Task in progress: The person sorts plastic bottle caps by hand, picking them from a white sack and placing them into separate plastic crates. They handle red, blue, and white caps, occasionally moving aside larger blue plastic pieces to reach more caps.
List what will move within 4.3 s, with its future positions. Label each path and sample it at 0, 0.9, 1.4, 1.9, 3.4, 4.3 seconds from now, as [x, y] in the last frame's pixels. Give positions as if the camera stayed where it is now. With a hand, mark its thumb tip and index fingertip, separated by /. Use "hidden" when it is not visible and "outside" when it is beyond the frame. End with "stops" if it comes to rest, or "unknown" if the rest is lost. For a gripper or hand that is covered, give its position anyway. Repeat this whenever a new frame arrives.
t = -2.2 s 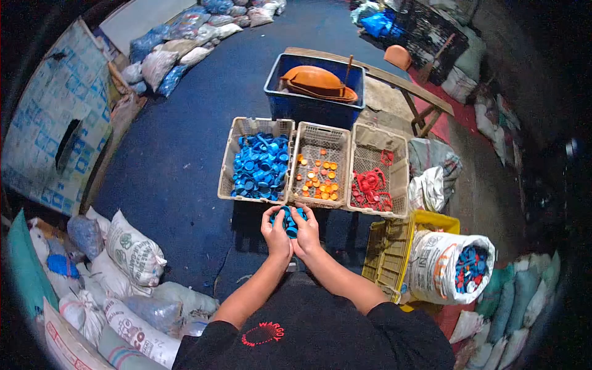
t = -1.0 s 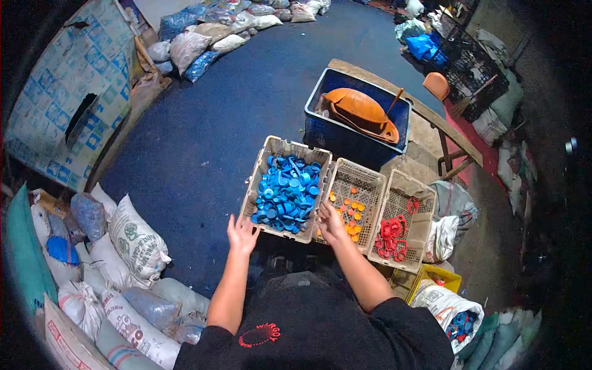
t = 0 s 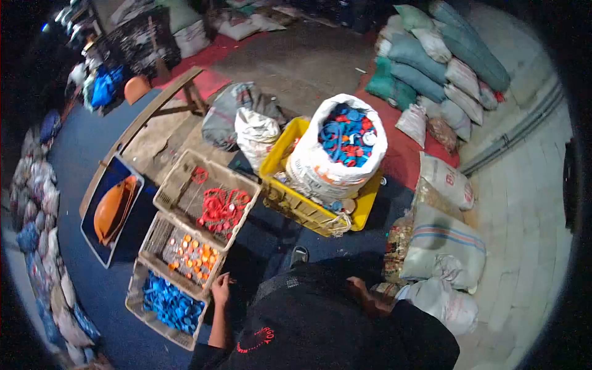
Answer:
white sack of mixed caps: [339, 151] [344, 146] [336, 160] [330, 168] [329, 162] [333, 158]
left hand: [227, 275]/[229, 273] [347, 106]/[352, 100] [348, 101]/[345, 101] [345, 111]/[343, 110] [385, 160]/[384, 158] [334, 156]/[328, 159]
right hand: [346, 280]/[346, 278] [366, 157]/[371, 150] [374, 117]/[379, 111] [374, 124]/[374, 129] [385, 172]/[378, 169] [361, 188]/[358, 185]

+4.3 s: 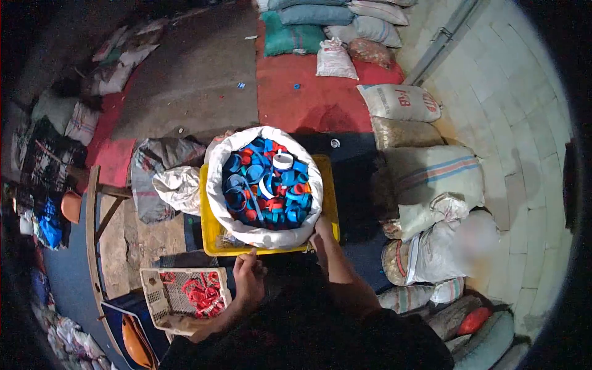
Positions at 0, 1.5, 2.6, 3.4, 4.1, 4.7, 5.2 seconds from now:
white sack of mixed caps: [265, 189] [257, 196] [253, 194] [261, 188] [265, 189] [258, 183] [257, 190]
left hand: [254, 249]/[251, 257] [247, 235]/[253, 223] [229, 234]/[224, 229] [218, 161]/[215, 158] [225, 156]/[228, 142] [247, 244]/[249, 236] [248, 248]/[250, 238]
right hand: [313, 211]/[309, 207] [220, 218]/[214, 218] [220, 154]/[214, 147] [236, 135]/[238, 129] [265, 126]/[271, 137] [275, 205]/[273, 185] [274, 146]/[278, 142]

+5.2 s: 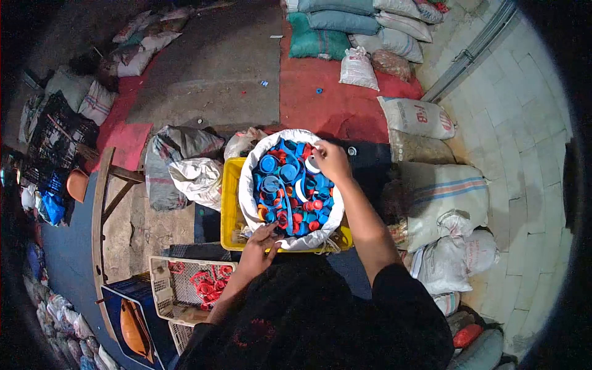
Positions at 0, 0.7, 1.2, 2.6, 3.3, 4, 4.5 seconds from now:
left hand: [279, 246]/[282, 236] [278, 247]/[280, 238] [277, 246]/[280, 238] [237, 247]/[245, 250] [244, 238]/[253, 241] [291, 230]/[293, 222] [289, 220]/[292, 217]
right hand: [312, 151]/[315, 147] [307, 166]/[306, 158] [300, 193]/[310, 185] [280, 226]/[279, 215] [295, 221]/[293, 212] [300, 218]/[292, 213] [304, 224]/[295, 216]

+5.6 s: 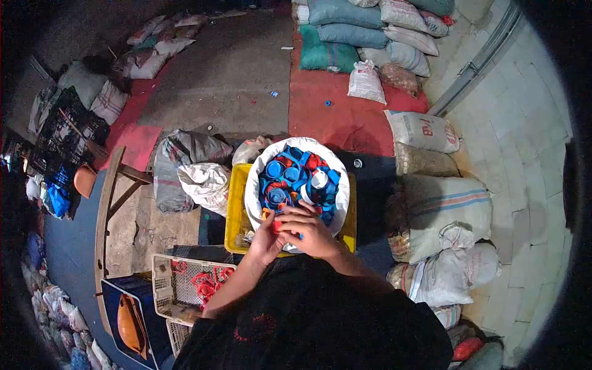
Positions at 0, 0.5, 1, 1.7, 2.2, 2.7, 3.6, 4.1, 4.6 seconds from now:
handful of red bottle caps: [277, 227] [254, 235] [255, 236] [255, 237] [264, 238] [281, 244] [247, 256] [255, 254] [267, 243]
white plastic ring: [308, 193] [300, 205] stops
left hand: [269, 212]/[285, 213] [252, 220]/[257, 226] [252, 222]/[258, 228] [254, 222]/[259, 228] [259, 223]/[270, 228] [275, 222]/[290, 229] [240, 241]/[247, 244] [247, 236]/[256, 242] [259, 226]/[272, 231]
right hand: [285, 233]/[281, 226] [298, 200]/[304, 184] [319, 165]/[317, 158] [318, 191]/[317, 184] [321, 195]/[324, 193] [287, 249]/[285, 237] [301, 228]/[296, 221] [302, 218]/[306, 214] [306, 218]/[309, 217]

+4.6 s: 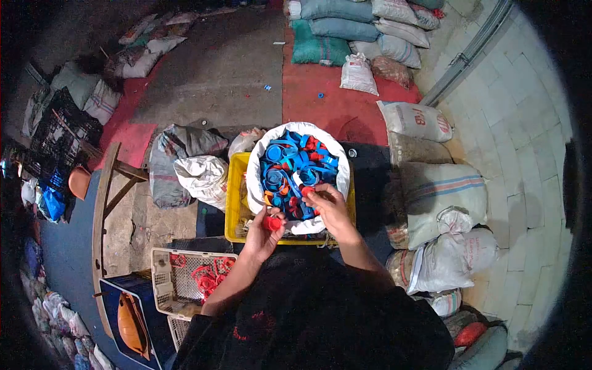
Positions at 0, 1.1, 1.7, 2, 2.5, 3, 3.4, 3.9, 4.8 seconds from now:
handful of red bottle caps: [272, 223] [270, 227] [270, 218] [270, 218] [280, 214] [283, 216] [268, 216] stops
white plastic ring: [300, 181] [300, 181] [300, 181] [300, 181] [300, 181] [300, 181] [302, 172] [298, 152] [298, 152]
left hand: [263, 206]/[276, 210] [260, 206]/[273, 217] [262, 201]/[270, 210] [262, 200]/[271, 207] [270, 197]/[284, 202] [275, 202]/[288, 203] [263, 202]/[269, 208] stops
right hand: [310, 194]/[313, 194] [299, 202]/[298, 191] [310, 147]/[314, 146] [309, 159]/[316, 158] [325, 180]/[318, 178] [288, 224]/[286, 212] [306, 187]/[298, 169] [312, 174]/[311, 167] [308, 193]/[314, 181]

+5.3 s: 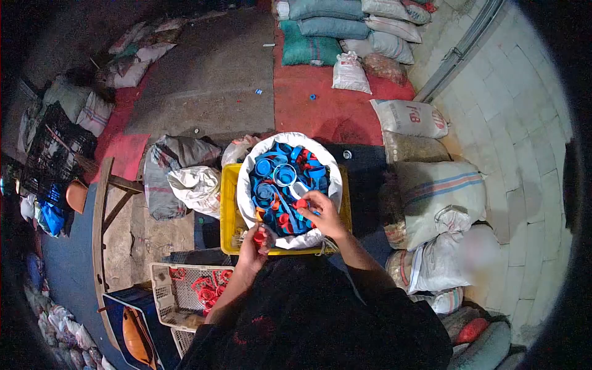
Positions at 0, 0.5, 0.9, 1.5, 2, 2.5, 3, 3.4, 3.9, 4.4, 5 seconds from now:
handful of red bottle caps: [259, 238] [260, 238] [267, 235] [260, 239] [259, 237] [258, 239] [265, 237] [281, 232] [265, 241] [252, 244] [248, 245]
left hand: [255, 224]/[261, 232] [256, 224]/[262, 231] [256, 218]/[272, 219] [253, 225]/[261, 228] [253, 225]/[260, 228] [252, 227]/[259, 230] [255, 225]/[267, 228] [265, 215]/[287, 214] [257, 226]/[269, 226] [244, 231]/[255, 229] [234, 234]/[246, 228]
right hand: [299, 211]/[303, 201] [295, 214]/[297, 201] [285, 223]/[286, 206] [299, 204]/[307, 182] [301, 173]/[302, 169] [303, 173]/[306, 171] [309, 204]/[311, 192] [298, 227]/[299, 222] [303, 220]/[304, 215] [318, 214]/[321, 210] [298, 209]/[297, 203]

